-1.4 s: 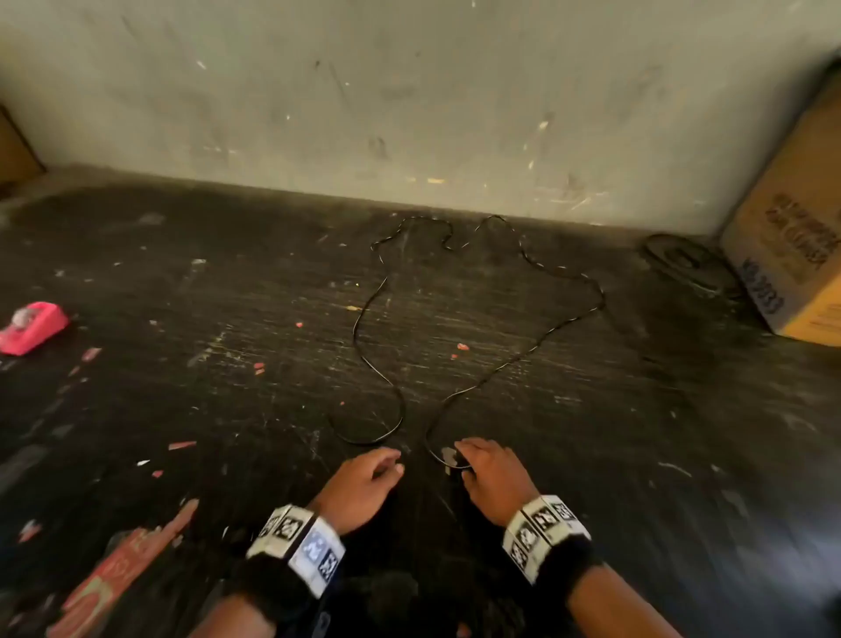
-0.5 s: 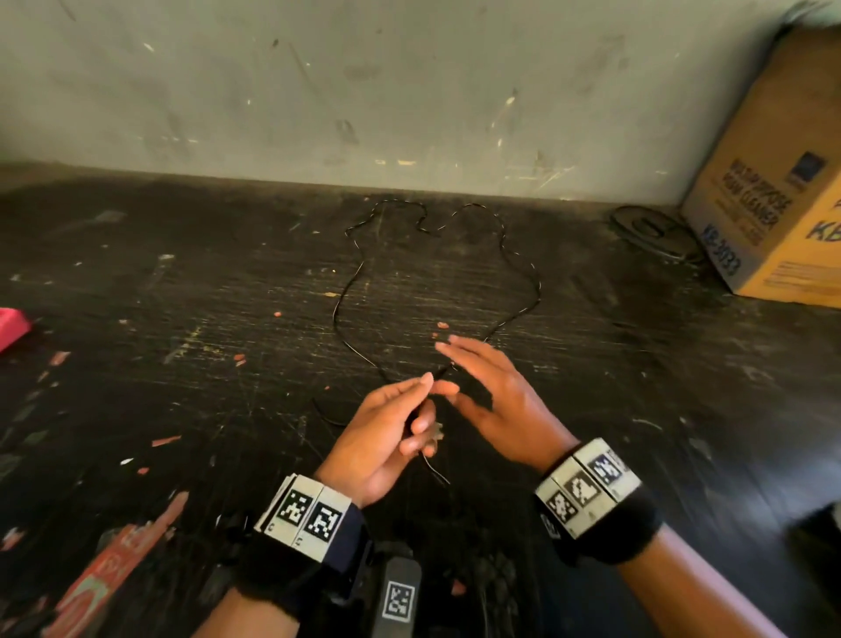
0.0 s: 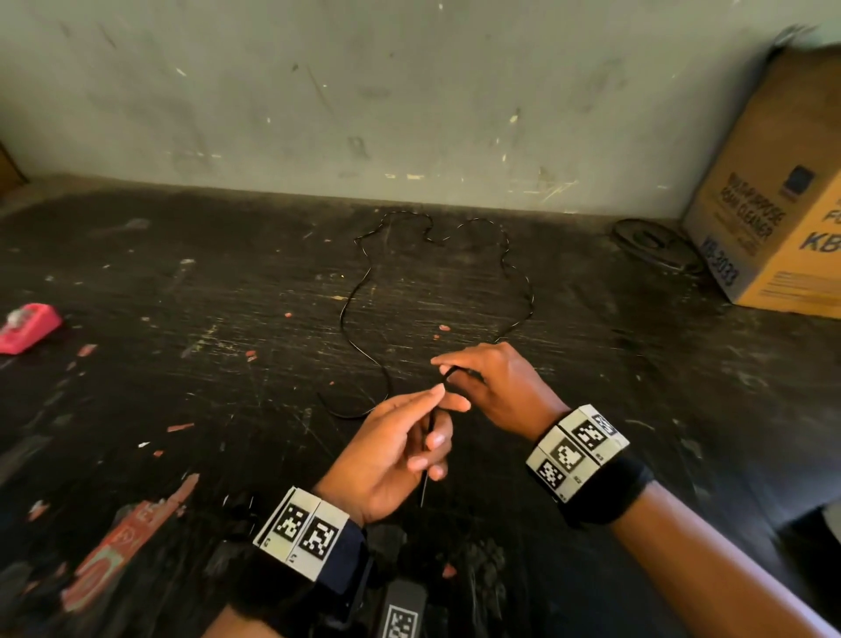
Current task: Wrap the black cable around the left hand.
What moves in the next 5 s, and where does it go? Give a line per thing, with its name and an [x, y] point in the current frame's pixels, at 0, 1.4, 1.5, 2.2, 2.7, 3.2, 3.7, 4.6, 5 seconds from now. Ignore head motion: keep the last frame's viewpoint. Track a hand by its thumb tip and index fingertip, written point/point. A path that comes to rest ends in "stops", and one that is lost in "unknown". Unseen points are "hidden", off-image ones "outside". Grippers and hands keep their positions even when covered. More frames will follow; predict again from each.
black cable: [440, 241] [440, 302] [438, 313] [386, 303] [413, 350] [410, 304] [414, 314] [392, 266] [381, 306]
left hand: [443, 387]/[472, 404] [426, 351]/[469, 333] [413, 342]/[467, 332] [361, 222]/[389, 191] [389, 316]/[437, 289] [369, 210]/[429, 176] [409, 273]/[449, 258] [358, 173]/[401, 141] [354, 231]/[388, 206]
right hand: [448, 369]/[431, 352] [456, 295]/[453, 297] [458, 268]/[455, 269] [367, 385]/[366, 399] [450, 250]/[449, 256] [439, 316]/[434, 333] [376, 318]/[382, 334] [364, 356]/[364, 368] [371, 368]/[380, 383]

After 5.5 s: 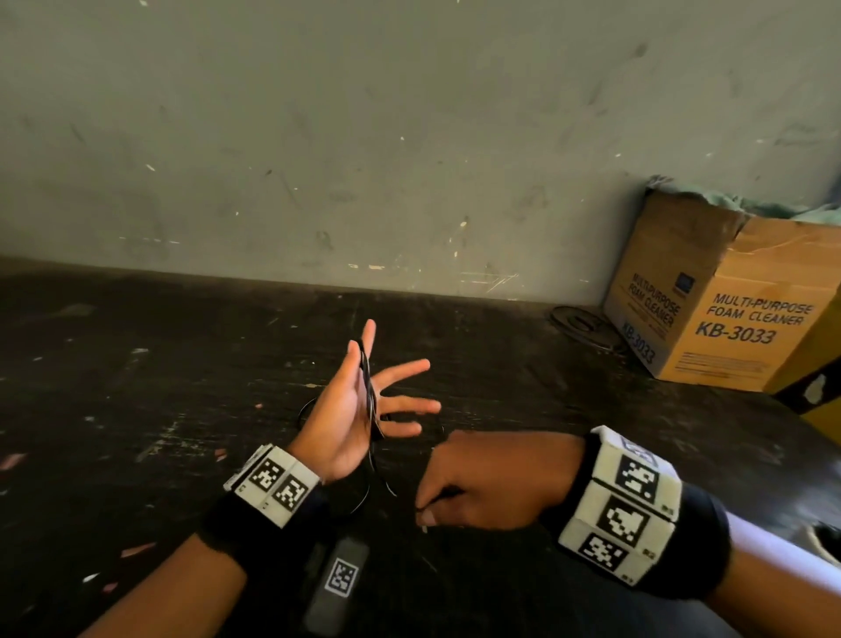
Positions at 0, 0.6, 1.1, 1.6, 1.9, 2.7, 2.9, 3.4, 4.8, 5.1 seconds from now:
black cable: [371, 401] [394, 430] [411, 449] [403, 401] [385, 383] [415, 425] [404, 434] [402, 357] [422, 337] [434, 377]
left hand: [360, 338]/[378, 312] [410, 374]/[429, 355] [428, 393]/[471, 380] [405, 328]/[448, 306] [385, 308]/[406, 286] [432, 376]/[446, 391] [432, 375]/[474, 368] [400, 293]/[442, 274] [410, 276]/[439, 252] [441, 323]/[455, 290]
right hand: [418, 506]/[430, 520] [428, 430]/[447, 447] [460, 326]/[478, 331] [449, 391]/[449, 415] [386, 474]/[374, 458] [438, 386]/[422, 372] [468, 333]/[462, 328] [427, 395]/[417, 411] [428, 451]/[416, 449] [441, 408]/[442, 417]

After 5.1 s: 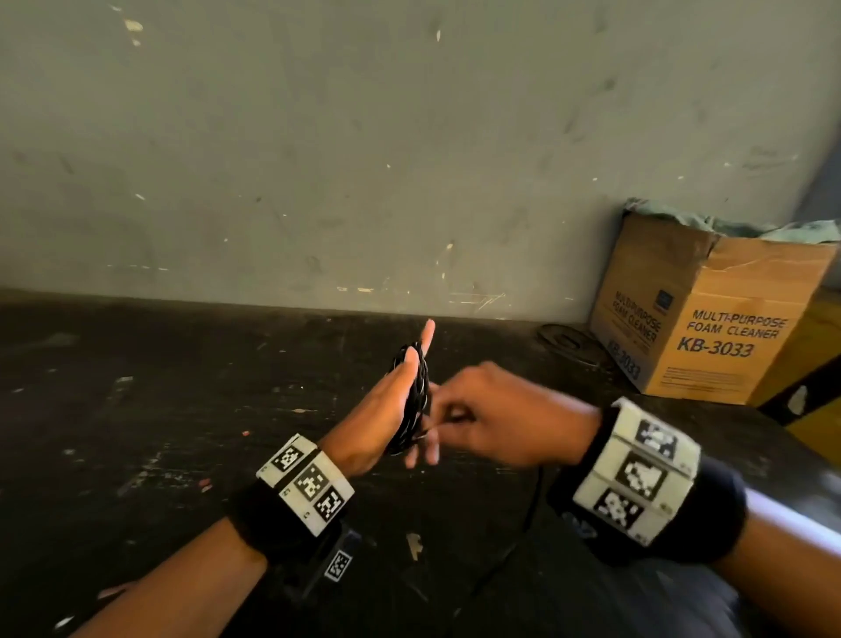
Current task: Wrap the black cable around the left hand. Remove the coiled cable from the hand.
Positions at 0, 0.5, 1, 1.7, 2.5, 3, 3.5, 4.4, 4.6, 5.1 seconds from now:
black cable: [415, 401] [424, 434] [399, 353] [404, 436] [387, 389] [409, 448] [361, 432] outside outside outside
left hand: [422, 347]/[435, 314] [432, 376]/[475, 353] [388, 289]/[424, 267] [409, 373]/[460, 352] [385, 330]/[403, 306] [417, 384]/[454, 474] [354, 372]/[377, 444] [124, 619]/outside [140, 616]/[156, 637] outside
right hand: [423, 432]/[424, 441] [479, 301]/[479, 300] [409, 426]/[396, 435] [446, 335]/[441, 344] [378, 480]/[382, 493] [420, 403]/[423, 401] [388, 368]/[360, 363] [136, 622]/[162, 629] outside outside

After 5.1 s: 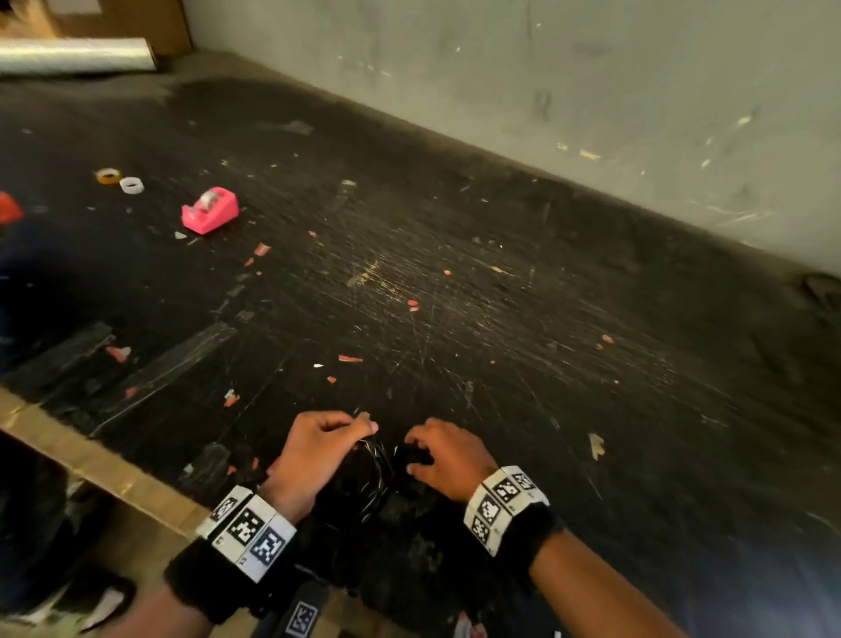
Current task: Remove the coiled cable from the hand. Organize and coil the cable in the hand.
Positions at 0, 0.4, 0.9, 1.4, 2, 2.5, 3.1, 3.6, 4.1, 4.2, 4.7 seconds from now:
black cable: [365, 480] [385, 487] [548, 500] [661, 507] [700, 474] [705, 489] [723, 526] [723, 529] [630, 449] [599, 445] [359, 466]
black velcro strap: hidden [440, 435] [588, 452] [714, 447] [733, 453] [724, 450] [739, 436] [756, 468] [697, 426] [659, 429] hidden
left hand: [381, 421]/[378, 438] [413, 435]/[413, 452] [583, 455]/[555, 481] [679, 438]/[667, 456] [709, 385]/[733, 425] [714, 405]/[722, 445] [727, 449]/[746, 482] [748, 470]/[748, 495] [633, 458]/[631, 441] [585, 438]/[593, 440] [325, 412]/[338, 427]
right hand: [411, 466]/[406, 441] [436, 439]/[429, 431] [577, 451]/[568, 453] [727, 473]/[722, 449] [722, 468]/[745, 469] [721, 451]/[713, 449] [733, 466]/[738, 464] [744, 477]/[770, 479] [689, 421]/[687, 430] [652, 421]/[651, 429] [429, 472]/[424, 474]

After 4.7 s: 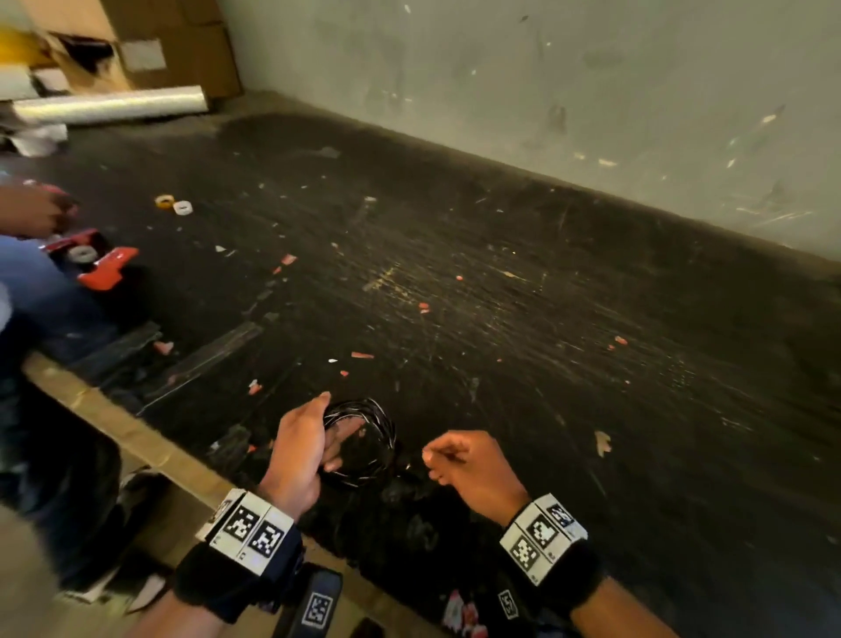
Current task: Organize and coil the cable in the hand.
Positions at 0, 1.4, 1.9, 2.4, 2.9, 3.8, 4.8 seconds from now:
black cable: [357, 442] [546, 461] [558, 407] [546, 399] [560, 405] [581, 428] [629, 470]
black velcro strap: hidden [580, 417] [644, 386] [588, 373] [583, 369] [590, 358] [661, 415]
left hand: [328, 393]/[339, 406] [562, 399]/[557, 420] [566, 338]/[564, 356] [571, 327]/[572, 341] [557, 331]/[557, 349] [577, 363]/[585, 376] [632, 414]/[633, 428]
right hand: [424, 453]/[420, 455] [591, 444]/[588, 413] [615, 405]/[630, 393] [575, 384]/[583, 382] [576, 386]/[577, 385] [595, 402]/[583, 384] [657, 422]/[654, 406]

